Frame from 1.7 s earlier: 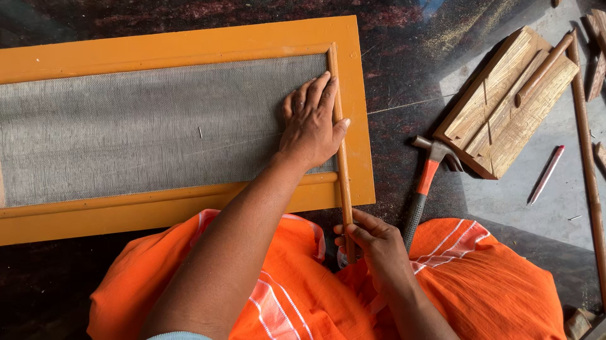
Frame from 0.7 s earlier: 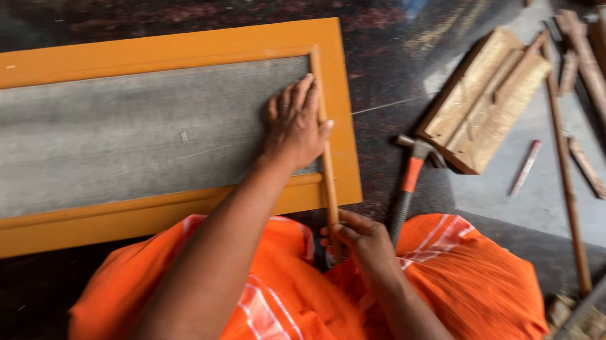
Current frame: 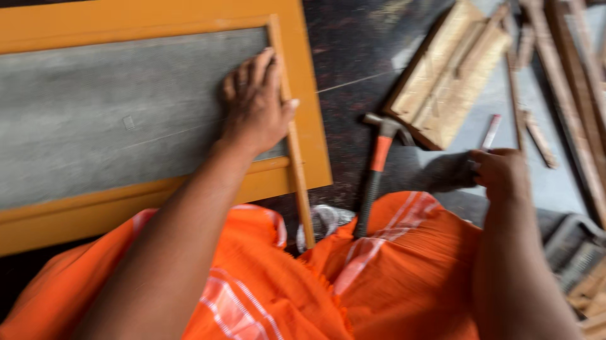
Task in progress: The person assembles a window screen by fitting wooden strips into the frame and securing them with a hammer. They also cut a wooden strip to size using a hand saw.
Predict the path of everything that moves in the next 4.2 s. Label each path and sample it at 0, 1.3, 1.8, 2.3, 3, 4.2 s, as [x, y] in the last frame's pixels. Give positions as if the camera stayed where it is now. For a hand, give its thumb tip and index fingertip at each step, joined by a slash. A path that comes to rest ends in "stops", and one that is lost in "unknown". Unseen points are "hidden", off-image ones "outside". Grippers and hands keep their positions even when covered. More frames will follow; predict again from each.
rounded wooden beading strip: [292, 134] [301, 133] [300, 132] [300, 133] [300, 135] [306, 107]
red and white pen: [490, 135] [267, 130] [266, 132] [264, 130] [264, 129] [351, 167]
left hand: [292, 105]/[273, 58] [291, 105]/[271, 58] [292, 107]/[271, 59] [291, 108]/[272, 61] [290, 108]/[271, 61] [312, 106]/[313, 76]
right hand: [493, 135]/[490, 135] [291, 151]/[284, 143] [290, 153]/[287, 149] [291, 154]/[287, 150] [290, 151]/[287, 150] [322, 166]/[329, 150]

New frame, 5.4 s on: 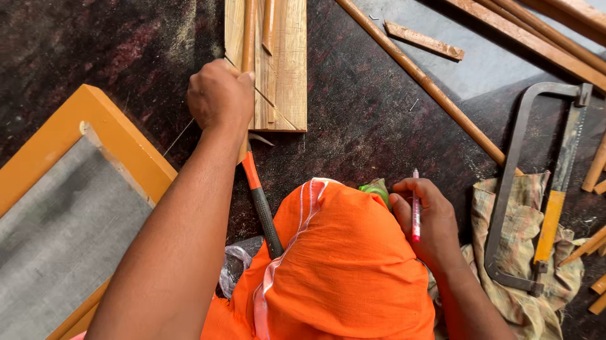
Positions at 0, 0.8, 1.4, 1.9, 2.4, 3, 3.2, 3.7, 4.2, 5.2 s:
rounded wooden beading strip: [248, 57] [229, 70] [229, 70] [229, 70] [229, 70] hidden hidden hidden hidden hidden
red and white pen: [416, 206] [569, 243] [563, 221] hidden hidden outside outside outside outside [97, 329]
left hand: [248, 78]/[240, 83] [186, 196]/[181, 192] unknown
right hand: [393, 198]/[402, 190] [546, 228]/[579, 240] [540, 217]/[560, 228] [451, 138]/[471, 140] [318, 111]/[336, 96] outside outside outside outside [115, 325]/[77, 321]

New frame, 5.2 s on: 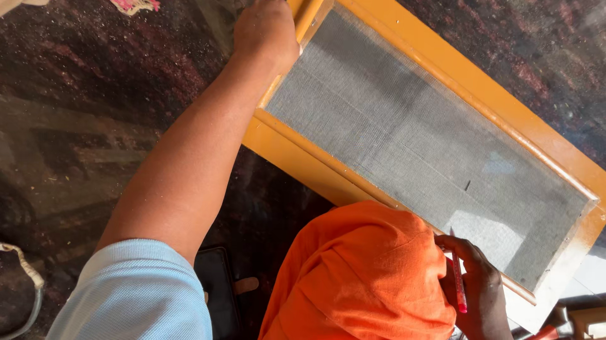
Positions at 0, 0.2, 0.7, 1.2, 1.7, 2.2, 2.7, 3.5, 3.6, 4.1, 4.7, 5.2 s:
rounded wooden beading strip: [298, 33] [300, 32] [302, 30] [304, 28] [308, 23] [309, 20] [311, 27] [317, 42] [317, 41] [316, 42] [315, 38] [311, 38]
left hand: [295, 48]/[279, 22] [296, 44]/[276, 12] [299, 40]/[273, 9] [299, 44]/[282, 35] [300, 45]/[287, 32] [302, 41]/[286, 25] [305, 45]/[289, 32] [312, 60]/[298, 49] [312, 61]/[297, 48] [309, 61]/[294, 46] [307, 59]/[292, 41] [304, 53]/[292, 39]
right hand: [438, 270]/[442, 240] [439, 272]/[442, 242] [433, 268]/[440, 240] [436, 271]/[438, 238] [438, 267]/[435, 237] [437, 265]/[434, 237] [425, 259]/[437, 235] [435, 250]/[435, 228] [435, 249]/[435, 228] [436, 253]/[433, 229] [429, 254]/[434, 232] [430, 253]/[434, 234]

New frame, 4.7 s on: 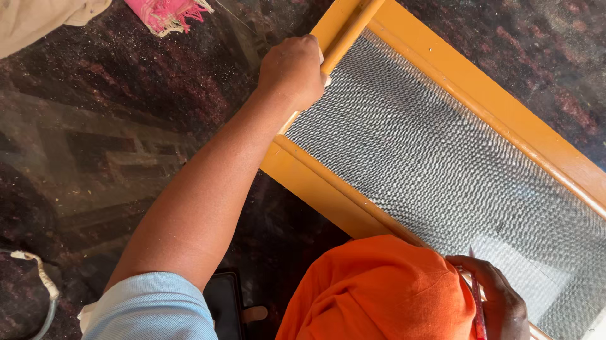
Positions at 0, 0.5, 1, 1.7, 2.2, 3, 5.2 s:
rounded wooden beading strip: [333, 57] [334, 60] [333, 60] [337, 57] [372, 17] outside hidden
red and white pen: [477, 300] [476, 300] [476, 301] [477, 298] [506, 107] [431, 8] outside
right hand: [448, 279]/[454, 257] [449, 279]/[453, 259] [446, 286]/[450, 257] [449, 281]/[453, 255] [459, 101]/[449, 111] [407, 16]/[400, 17] outside

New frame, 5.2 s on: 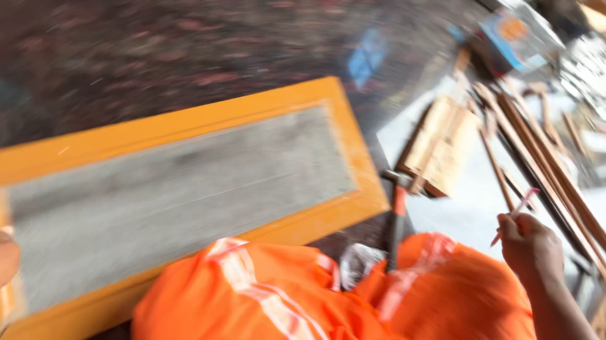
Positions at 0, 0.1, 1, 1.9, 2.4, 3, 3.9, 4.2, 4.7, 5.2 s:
orange wooden frame with mesh screen: [180, 200] [180, 200] [180, 200] [201, 148] [225, 137] stops
rounded wooden beading strip: [434, 137] [434, 137] [434, 137] [434, 137] [434, 137] [425, 138] [414, 152] [406, 145] [384, 131] [384, 140]
rounded wooden beading strip: hidden [40, 137] [403, 144] [331, 130] [322, 127] stops
red and white pen: [514, 215] [514, 242] [523, 254] [522, 248] stops
hacksaw with yellow blade: hidden [591, 316] [591, 316] [591, 316] [556, 314] [542, 323] [568, 275] [586, 248] outside [577, 165]
wooden miter block: [439, 146] [439, 146] [439, 146] [439, 146] [439, 146] [439, 146] [429, 150] [429, 144] [409, 133] [413, 135]
right hand: [501, 217]/[504, 224] [504, 243]/[507, 255] [518, 256]/[519, 259] [518, 250]/[510, 248] outside [495, 336]/outside [587, 327]/[572, 310] [601, 319]/[589, 292] outside [550, 216]/[531, 193]

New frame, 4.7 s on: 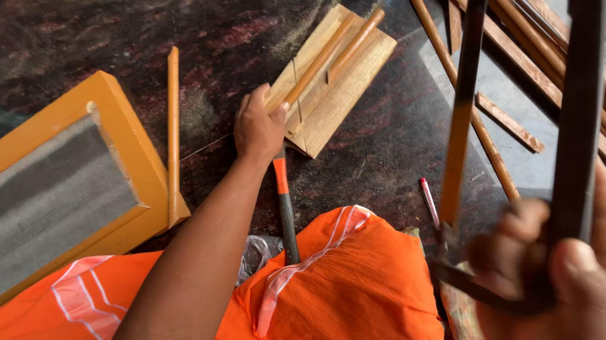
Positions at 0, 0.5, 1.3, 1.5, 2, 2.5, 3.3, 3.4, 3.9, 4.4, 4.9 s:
rounded wooden beading strip: [295, 93] [286, 101] [275, 99] [276, 98] [267, 94] [259, 99] [249, 115] [247, 113] [252, 116] stops
hacksaw with yellow blade: [521, 123] [348, 108] [335, 98] [334, 95] [290, 95] [275, 97] [263, 108] [263, 108] [262, 111] [261, 116] [256, 121]
wooden miter block: [328, 81] [325, 80] [317, 80] [318, 78] [315, 76] [312, 78] [307, 83] [306, 83] [310, 84] stops
left hand: [284, 108]/[266, 81] [284, 116]/[270, 88] [283, 114]/[290, 96] [284, 113]/[291, 97] [288, 111]/[287, 99] [286, 111]/[286, 102] [287, 116]/[284, 102] [291, 123]/[285, 101] [293, 128]/[288, 100] [295, 132]/[290, 100] [297, 134]/[292, 102]
right hand: [562, 236]/[578, 171] [377, 182]/[379, 145] [365, 165]/[370, 129] [361, 164]/[367, 129] [323, 161]/[328, 129] [315, 159]/[320, 129] [300, 163]/[304, 140] [303, 162]/[307, 141] [300, 162]/[303, 143] [299, 167]/[304, 148] [297, 168]/[300, 148]

